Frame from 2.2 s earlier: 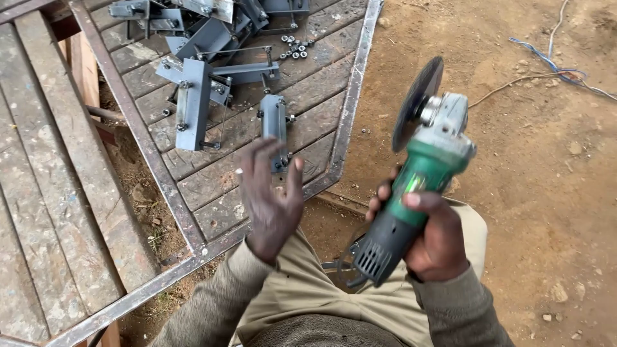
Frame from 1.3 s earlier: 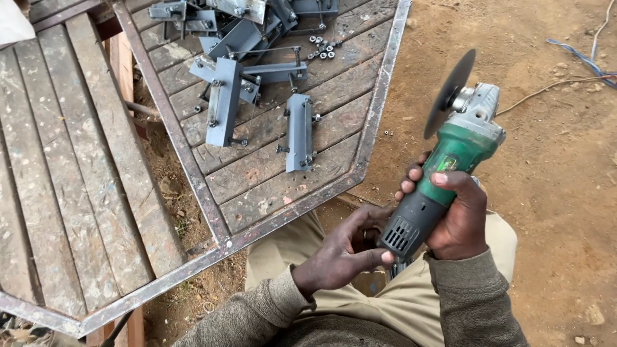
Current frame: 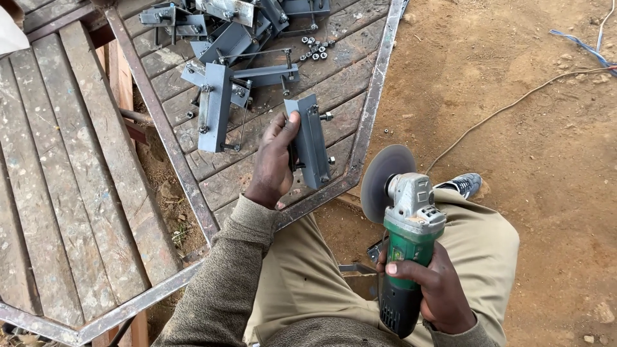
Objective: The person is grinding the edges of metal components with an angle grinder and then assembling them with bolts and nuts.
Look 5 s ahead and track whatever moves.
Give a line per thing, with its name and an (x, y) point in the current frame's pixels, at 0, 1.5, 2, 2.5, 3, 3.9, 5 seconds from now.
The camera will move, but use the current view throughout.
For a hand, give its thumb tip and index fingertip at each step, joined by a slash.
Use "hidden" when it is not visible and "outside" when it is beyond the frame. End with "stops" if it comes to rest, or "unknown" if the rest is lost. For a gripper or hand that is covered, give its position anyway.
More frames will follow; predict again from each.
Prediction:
green angle grinder: (409, 236) (368, 238) (377, 236) (388, 227) (394, 226) (404, 228) (421, 226)
grey metal angle bracket with bolts: (308, 142) (322, 147) (321, 139) (343, 128) (343, 127) (333, 164) (330, 152)
left hand: (294, 115)/(283, 114) (313, 141)/(302, 156) (308, 115)/(326, 103) (327, 105)/(337, 100) (334, 107)/(331, 108) (324, 134)/(330, 130) (325, 108)/(329, 115)
right hand: (389, 268)/(386, 246) (348, 268)/(355, 253) (358, 270)/(357, 245) (377, 257)/(369, 242) (373, 255)/(372, 233) (383, 244)/(388, 231) (399, 243)/(402, 235)

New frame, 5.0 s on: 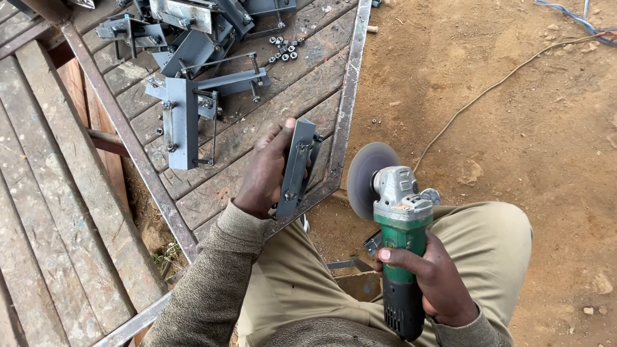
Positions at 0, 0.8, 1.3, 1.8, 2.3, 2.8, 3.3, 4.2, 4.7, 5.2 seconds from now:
green angle grinder: (401, 233) (390, 237) (387, 240) (385, 242) (384, 241) (387, 242) (394, 245) (390, 248) (388, 249) (386, 251)
grey metal angle bracket with bolts: (298, 169) (321, 173) (320, 177) (314, 178) (310, 178) (310, 179) (311, 168) (312, 167) (309, 168) (306, 165)
left hand: (292, 120)/(297, 126) (327, 126)/(328, 140) (329, 135)/(331, 137) (326, 135)/(326, 138) (323, 139)/(320, 139) (323, 136)/(321, 140) (316, 139)/(317, 126) (319, 150)/(325, 126) (316, 151)/(326, 123) (310, 147)/(324, 107)
right hand: (379, 253)/(384, 243) (376, 259)/(375, 243) (373, 262)/(372, 247) (373, 269)/(368, 248) (372, 267)/(369, 248) (374, 268)/(371, 242) (382, 273)/(377, 251) (381, 279)/(367, 253) (378, 281)/(366, 254) (376, 280)/(369, 255)

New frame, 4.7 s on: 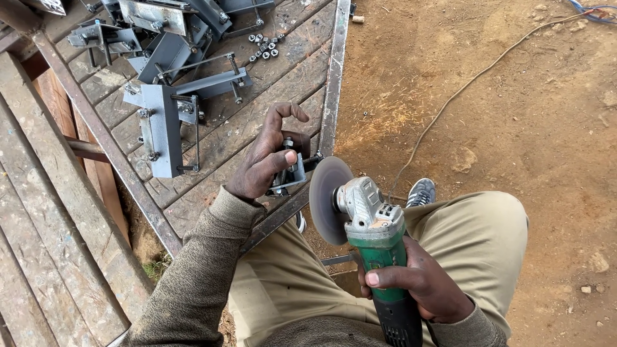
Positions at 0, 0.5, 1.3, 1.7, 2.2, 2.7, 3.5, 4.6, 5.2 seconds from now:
green angle grinder: (377, 247) (376, 249) (378, 240) (382, 241) (383, 240) (389, 238) (394, 235) (384, 239) (381, 240)
grey metal angle bracket with bolts: (290, 171) (286, 168) (291, 167) (287, 163) (280, 163) (271, 159) (260, 114) (325, 160) (323, 161)
left hand: (295, 154)/(305, 123) (288, 150)/(302, 107) (295, 151)/(309, 111) (285, 130)/(290, 108) (275, 118)/(292, 139) (286, 142)/(290, 128) (270, 117)/(255, 102) (324, 147)/(323, 147) (322, 151)/(322, 150)
right hand: (368, 281)/(356, 253) (366, 279)/(360, 253) (364, 273)/(363, 239) (368, 271)/(368, 244) (368, 267)/(370, 244) (372, 264)/(372, 244) (375, 263)/(377, 244) (372, 272)/(363, 241) (370, 274)/(362, 255)

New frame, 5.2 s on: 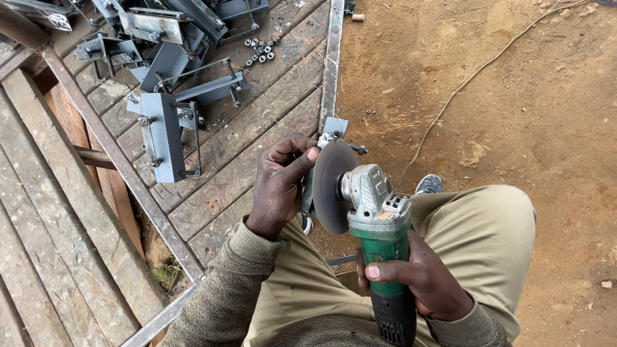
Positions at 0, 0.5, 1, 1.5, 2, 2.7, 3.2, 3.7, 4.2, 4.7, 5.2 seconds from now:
green angle grinder: (380, 239) (375, 246) (372, 250) (372, 250) (374, 248) (375, 247) (373, 247) (372, 247) (373, 251) (375, 255) (373, 249)
grey metal angle bracket with bolts: (320, 162) (324, 157) (328, 152) (329, 150) (327, 148) (327, 147) (324, 147) (324, 146) (334, 148) (310, 157) (311, 154)
left hand: (318, 152)/(319, 151) (316, 154)/(318, 153) (318, 161)/(318, 160) (316, 161)/(308, 158) (315, 157)/(316, 157) (314, 156)/(314, 155) (309, 155)/(310, 153) (309, 156)/(310, 155) (317, 171)/(318, 166) (300, 160)/(295, 160) (301, 161)/(299, 159)
right hand: (369, 273)/(362, 254) (365, 281)/(357, 266) (361, 286)/(351, 258) (362, 286)/(351, 249) (362, 283)/(357, 262) (362, 284)/(355, 257) (361, 282)/(355, 253) (360, 283)/(352, 254) (358, 289)/(354, 260) (360, 293)/(360, 275) (360, 286)/(357, 271)

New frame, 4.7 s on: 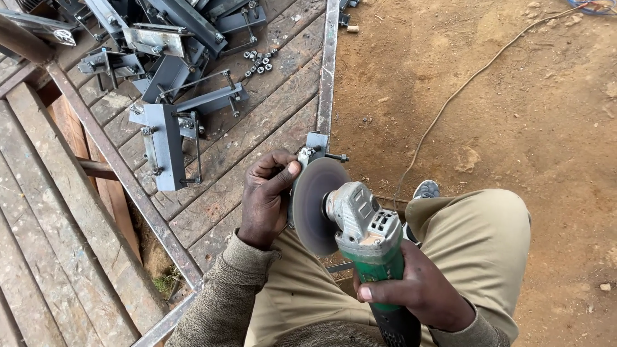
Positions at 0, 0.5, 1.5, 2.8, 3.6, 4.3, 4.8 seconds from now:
green angle grinder: (372, 256) (371, 250) (369, 251) (368, 248) (372, 241) (376, 242) (381, 243)
grey metal angle bracket with bolts: (308, 162) (309, 159) (311, 159) (309, 159) (299, 178) stops
right hand: (359, 294)/(359, 276) (359, 287)/(355, 273) (356, 289)/(354, 269) (354, 285)/(350, 258) (357, 276)/(359, 264) (359, 277)/(362, 254) (362, 277)/(365, 256)

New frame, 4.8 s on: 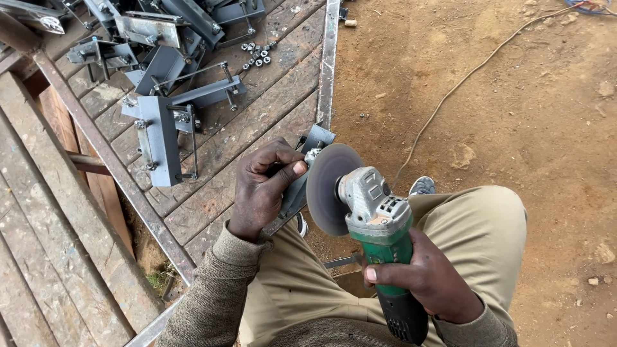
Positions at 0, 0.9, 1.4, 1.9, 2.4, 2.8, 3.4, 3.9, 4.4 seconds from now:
green angle grinder: (382, 240) (381, 242) (381, 241) (381, 237) (391, 238) (397, 237) (415, 240) (398, 218) (390, 218)
grey metal angle bracket with bolts: (301, 173) (300, 163) (301, 164) (302, 165) (279, 166) (278, 165) (296, 171) (301, 170) (310, 178)
left hand: (305, 164)/(302, 168) (301, 160)/(300, 166) (301, 164)/(300, 171) (303, 166)/(301, 172) (254, 144)/(254, 145) (255, 157)/(250, 158) (290, 164)/(302, 160) (307, 185)/(292, 187) (315, 199)/(306, 193)
right hand: (363, 275)/(365, 254) (363, 276)/(363, 254) (363, 275)/(362, 245) (363, 271)/(363, 248) (375, 266)/(375, 252) (379, 263)/(378, 254) (392, 262)/(394, 249) (373, 242)/(383, 220) (368, 242)/(388, 214)

